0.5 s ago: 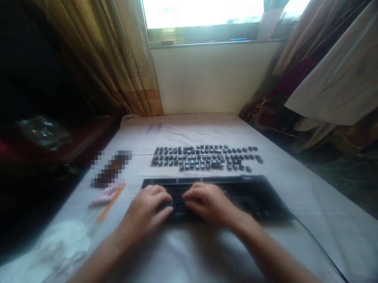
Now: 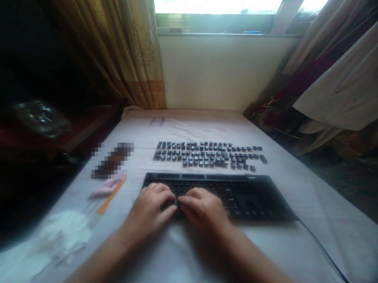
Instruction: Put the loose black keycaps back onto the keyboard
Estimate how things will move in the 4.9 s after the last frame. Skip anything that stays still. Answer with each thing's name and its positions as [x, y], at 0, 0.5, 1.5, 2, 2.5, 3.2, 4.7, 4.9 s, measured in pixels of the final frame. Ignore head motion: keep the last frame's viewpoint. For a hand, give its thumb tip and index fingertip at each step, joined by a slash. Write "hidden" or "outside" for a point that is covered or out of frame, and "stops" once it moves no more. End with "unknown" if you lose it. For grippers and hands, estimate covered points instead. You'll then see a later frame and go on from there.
left hand: [173, 206]/[174, 202] [174, 205]/[175, 202] [167, 213]/[176, 206] [167, 214]/[176, 207] [168, 213]/[176, 207] [167, 212]/[175, 207] stops
right hand: [184, 203]/[178, 201] [183, 202]/[178, 201] [183, 204]/[178, 203] [186, 206]/[178, 202] [184, 206]/[177, 202] [202, 194]/[194, 191] [187, 165]/[186, 163] [187, 165]/[185, 163]

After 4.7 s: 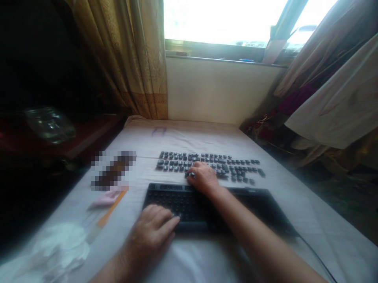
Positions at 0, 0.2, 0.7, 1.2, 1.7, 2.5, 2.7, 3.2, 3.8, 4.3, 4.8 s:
black keycap: [188, 174] [187, 174] [190, 177] [193, 215] [190, 216] [188, 217] stops
left hand: [170, 226]/[179, 220] [170, 225]/[179, 220] [170, 225]/[179, 220] [175, 231]/[186, 224] [179, 234]/[187, 220] [178, 232]/[187, 220] [179, 231]/[187, 219] [178, 231]/[187, 220] [178, 231]/[186, 221] [177, 231]/[186, 221] [170, 223]/[177, 220]
right hand: [190, 176]/[188, 175] [189, 176]/[188, 174] [193, 180]/[192, 178] [197, 220]/[193, 218] [192, 220]/[190, 217] [198, 219]/[188, 215] [199, 221]/[188, 214] [199, 222]/[189, 215] [196, 221]/[188, 216] [201, 219]/[189, 215] [233, 198]/[222, 195]

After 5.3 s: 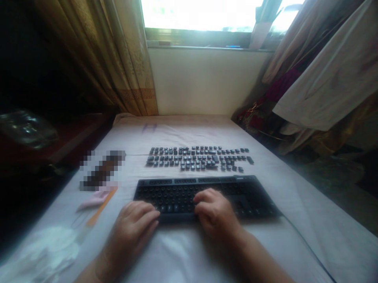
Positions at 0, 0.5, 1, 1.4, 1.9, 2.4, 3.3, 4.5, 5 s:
black keycap: [183, 167] [183, 167] [182, 166] [183, 167] [183, 166] [191, 206] [183, 208] stops
left hand: [153, 218]/[158, 216] [151, 218]/[157, 212] [141, 212]/[149, 204] [142, 211]/[150, 204] [143, 210]/[151, 205] [158, 217]/[166, 216] [174, 219]/[182, 211] stops
right hand: [202, 208]/[196, 215] [203, 195]/[194, 196] [184, 168]/[184, 171] [184, 168]/[182, 168] [185, 168]/[182, 167] [193, 209]/[189, 206] [185, 209]/[182, 208] [189, 209]/[184, 210] [189, 212]/[184, 214]

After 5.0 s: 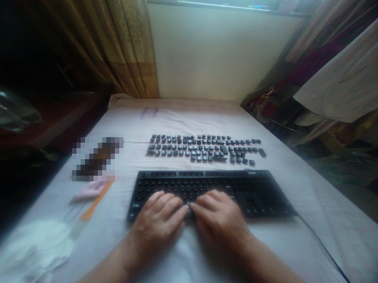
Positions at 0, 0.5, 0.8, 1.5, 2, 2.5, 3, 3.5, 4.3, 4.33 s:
black keycap: [193, 158] [193, 158] [193, 158] [193, 158] [193, 158] [193, 158] [193, 158] [193, 156] [204, 191] [204, 191]
right hand: [196, 210]/[191, 211] [198, 209]/[191, 210] [203, 206]/[196, 206] [213, 195]/[204, 194] [212, 170]/[204, 170] [195, 159]/[193, 161] [194, 159]/[193, 158] [194, 157]/[194, 161] [208, 192]/[203, 191] [208, 192]/[203, 191]

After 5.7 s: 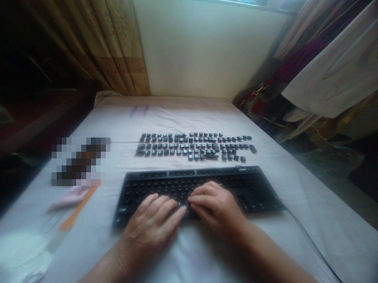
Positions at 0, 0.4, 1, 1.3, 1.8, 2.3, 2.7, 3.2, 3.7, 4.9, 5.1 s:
black keycap: [191, 156] [191, 156] [191, 156] [191, 156] [191, 156] [191, 156] [191, 157] [191, 157] [201, 186] [196, 202] [196, 204]
left hand: [178, 222]/[186, 211] [177, 221]/[185, 211] [180, 221]/[186, 211] [179, 221]/[186, 212] [176, 220]/[184, 211] [174, 219]/[184, 211] [173, 219]/[183, 211] [174, 220]/[184, 212] [175, 222]/[184, 213] [187, 220]/[194, 209] [187, 220]/[194, 208]
right hand: [192, 203]/[187, 205] [193, 204]/[187, 206] [192, 204]/[187, 208] [193, 203]/[188, 207] [196, 200]/[190, 204] [200, 173]/[194, 175] [193, 158]/[191, 158] [192, 158]/[190, 157] [203, 189]/[200, 186] [196, 206]/[195, 204] [198, 205]/[194, 204]

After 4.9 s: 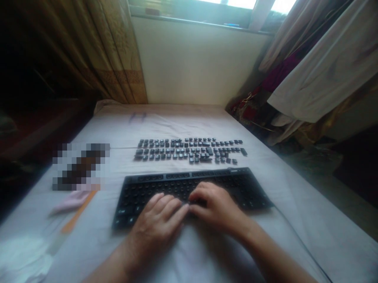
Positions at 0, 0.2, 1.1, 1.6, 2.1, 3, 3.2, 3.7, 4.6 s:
right hand: [191, 205]/[190, 204] [193, 204]/[189, 204] [193, 205]/[193, 206] [193, 204]/[192, 206] [195, 196]/[195, 201] [193, 199]/[195, 205] [193, 199]/[195, 205] [194, 199]/[194, 205] [199, 169]/[197, 172]

